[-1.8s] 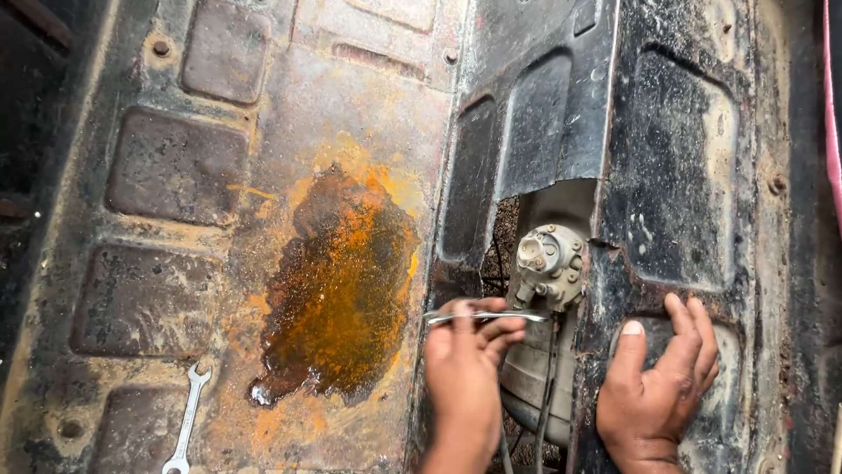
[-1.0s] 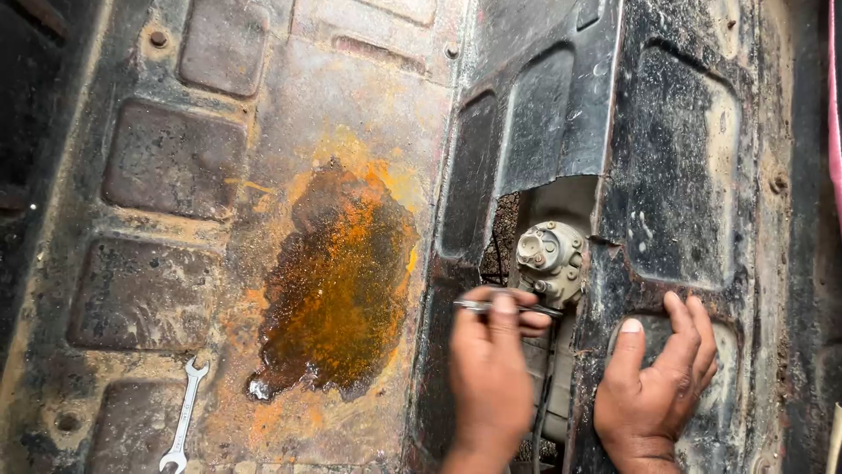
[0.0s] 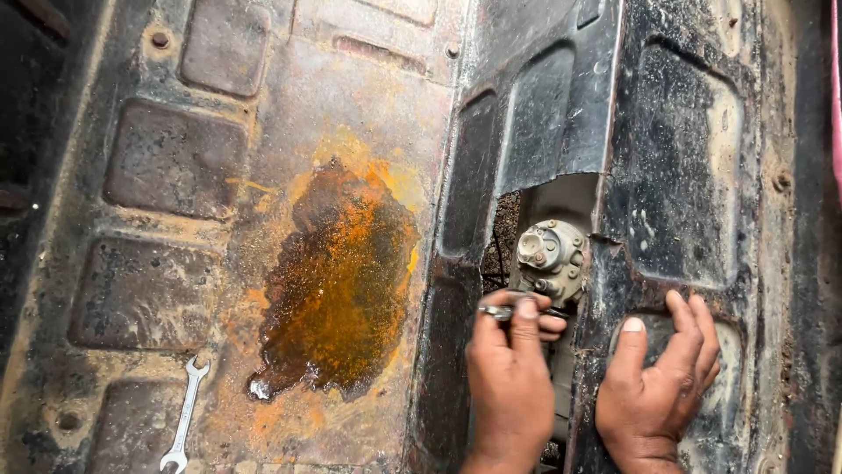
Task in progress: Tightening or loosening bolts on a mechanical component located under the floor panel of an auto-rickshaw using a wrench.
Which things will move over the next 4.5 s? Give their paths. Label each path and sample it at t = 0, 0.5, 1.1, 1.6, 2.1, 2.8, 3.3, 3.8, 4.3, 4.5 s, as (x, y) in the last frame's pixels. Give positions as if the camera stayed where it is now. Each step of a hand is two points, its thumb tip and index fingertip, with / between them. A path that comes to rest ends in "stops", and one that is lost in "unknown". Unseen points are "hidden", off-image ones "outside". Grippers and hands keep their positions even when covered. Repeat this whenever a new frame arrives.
silver open-end wrench: (518, 313) (479, 308) (518, 314) (533, 316) (501, 298) (483, 308) (501, 305) (514, 306) (484, 310) (510, 303)
left hand: (519, 300)/(533, 302) (448, 298)/(471, 300) (529, 301)/(544, 304) (555, 301)/(553, 300) (477, 289)/(498, 289) (448, 296)/(472, 300) (479, 291)/(502, 293) (515, 293)/(530, 297) (447, 301)/(474, 302) (505, 291)/(521, 295)
right hand: (632, 326)/(674, 299) (632, 322)/(674, 297) (632, 319)/(674, 292) (625, 315)/(669, 288) (624, 309)/(666, 278) (631, 319)/(673, 291) (632, 318)/(673, 289) stops

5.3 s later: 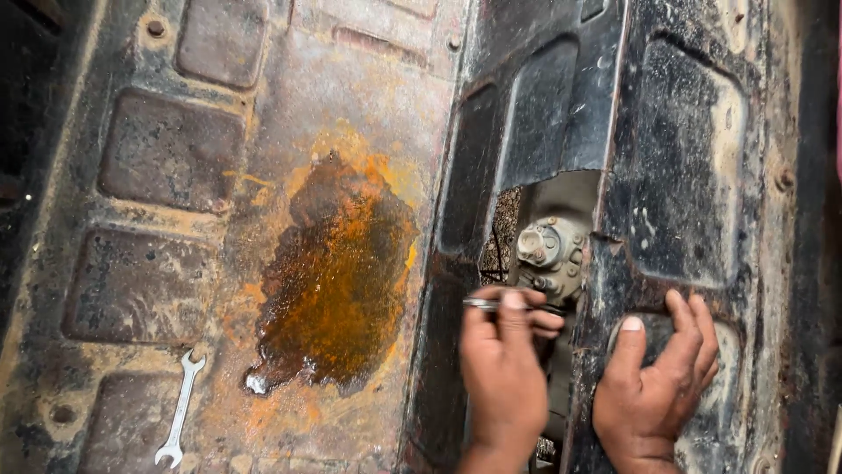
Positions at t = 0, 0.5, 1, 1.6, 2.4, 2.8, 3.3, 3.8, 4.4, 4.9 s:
silver open-end wrench: (510, 305) (484, 308) (506, 303) (518, 308) (515, 304) (492, 309) (499, 306) (511, 303) (505, 320) (507, 321)
left hand: (501, 293)/(519, 295) (448, 294)/(472, 299) (510, 287)/(520, 288) (527, 297)/(542, 301) (536, 292)/(539, 294) (452, 298)/(482, 302) (475, 285)/(503, 298) (525, 293)/(535, 300) (530, 301)/(539, 308) (505, 303)/(521, 308)

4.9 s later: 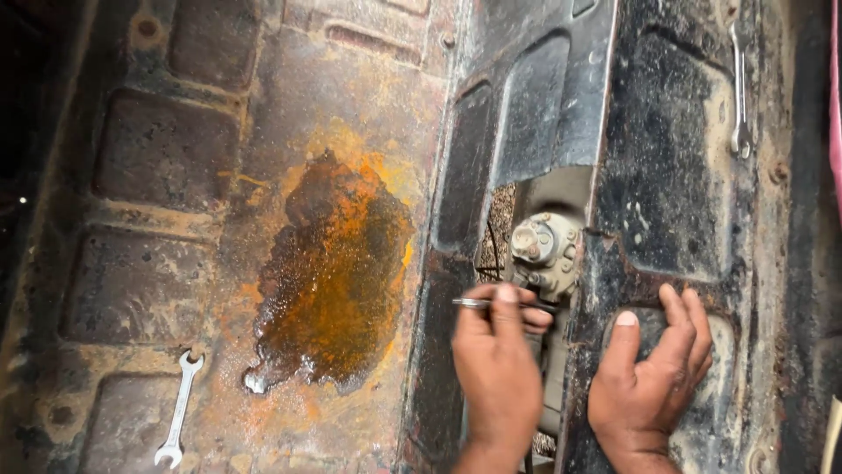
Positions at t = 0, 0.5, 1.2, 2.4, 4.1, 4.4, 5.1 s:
silver open-end wrench: (500, 304) (485, 307) (495, 304) (481, 304) hidden hidden hidden
left hand: (497, 286)/(515, 291) (448, 298)/(479, 305) (461, 295)/(492, 302) (452, 289)/(479, 297) unknown
right hand: (627, 316)/(668, 289) (633, 319)/(674, 295) (632, 320)/(675, 294) (631, 330)/(675, 306) unknown

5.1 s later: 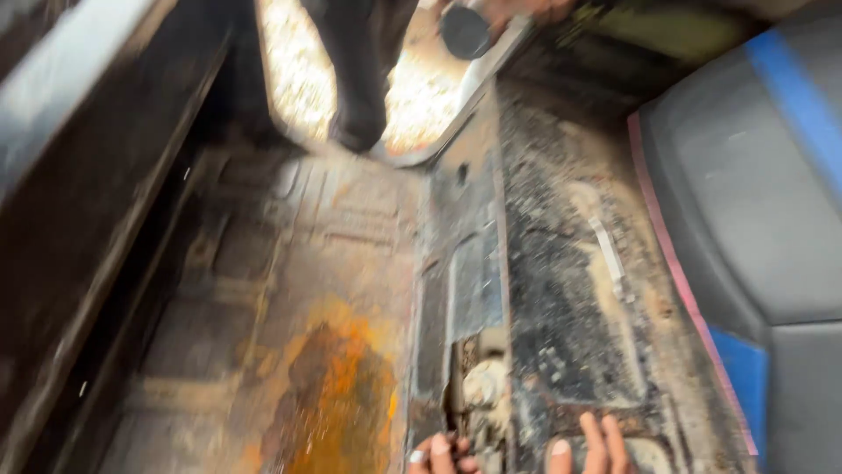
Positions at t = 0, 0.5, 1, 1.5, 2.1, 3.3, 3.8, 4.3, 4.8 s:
silver open-end wrench: hidden (449, 445) (473, 449) (431, 454) (452, 439) (474, 442) (457, 439) (432, 445) (497, 438)
left hand: (439, 440)/(451, 441) (451, 429)/(461, 429) (481, 441)/(475, 443) (406, 445)/(427, 448) (458, 422)/(463, 432) (476, 428)/(484, 436) (455, 424)/(468, 428) (409, 428)/(431, 440) (512, 448)/(501, 445)
right hand: (568, 439)/(591, 418) (566, 434)/(587, 417) (548, 438)/(567, 411) (546, 434)/(567, 407) (548, 431)/(570, 404) (575, 429)/(596, 406) (572, 431)/(595, 410) (569, 426)/(591, 403) (574, 425)/(596, 397)

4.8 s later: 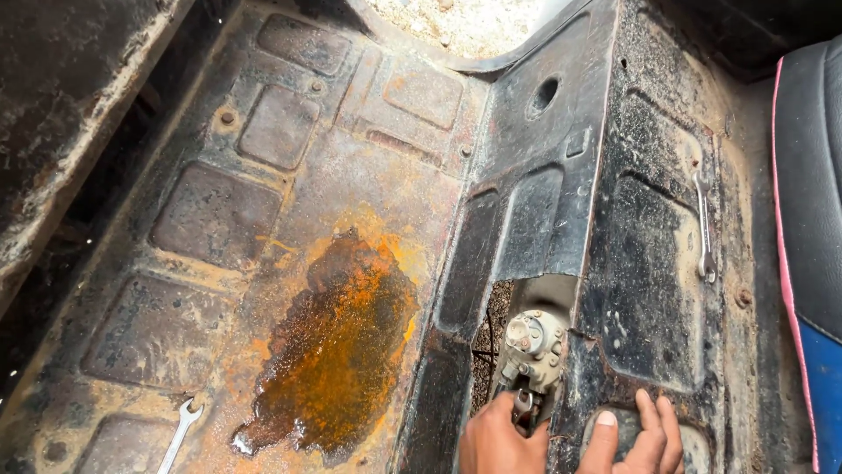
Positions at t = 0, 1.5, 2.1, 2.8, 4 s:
silver open-end wrench: (524, 408) (451, 390) (525, 381) (518, 391) (499, 380)
left hand: (541, 425)/(525, 417) (478, 384)/(485, 379) (544, 375)/(536, 370) (540, 386)/(532, 384) (470, 367)/(489, 372)
right hand: (608, 420)/(643, 401) (604, 417)/(635, 398) (611, 401)/(644, 382) (607, 402)/(638, 385) (612, 406)/(644, 389)

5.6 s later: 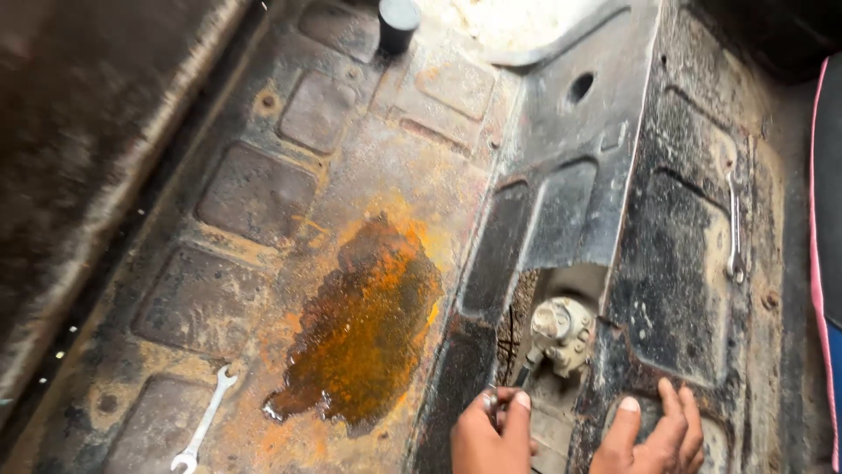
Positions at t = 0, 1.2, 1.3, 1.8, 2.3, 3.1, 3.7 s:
silver open-end wrench: (495, 404) outside outside outside hidden hidden hidden
left hand: (522, 397)/(520, 400) outside/(440, 458) (507, 471)/(486, 421) (598, 411)/(615, 342) (591, 400)/(623, 335) (598, 417)/(621, 345) (588, 432)/(601, 346)
right hand: (629, 405)/(661, 397) (629, 435)/(666, 419) (636, 438)/(673, 421) (656, 436)/(690, 424) (623, 422)/(646, 417) (622, 446)/(651, 436) (637, 449)/(661, 438)

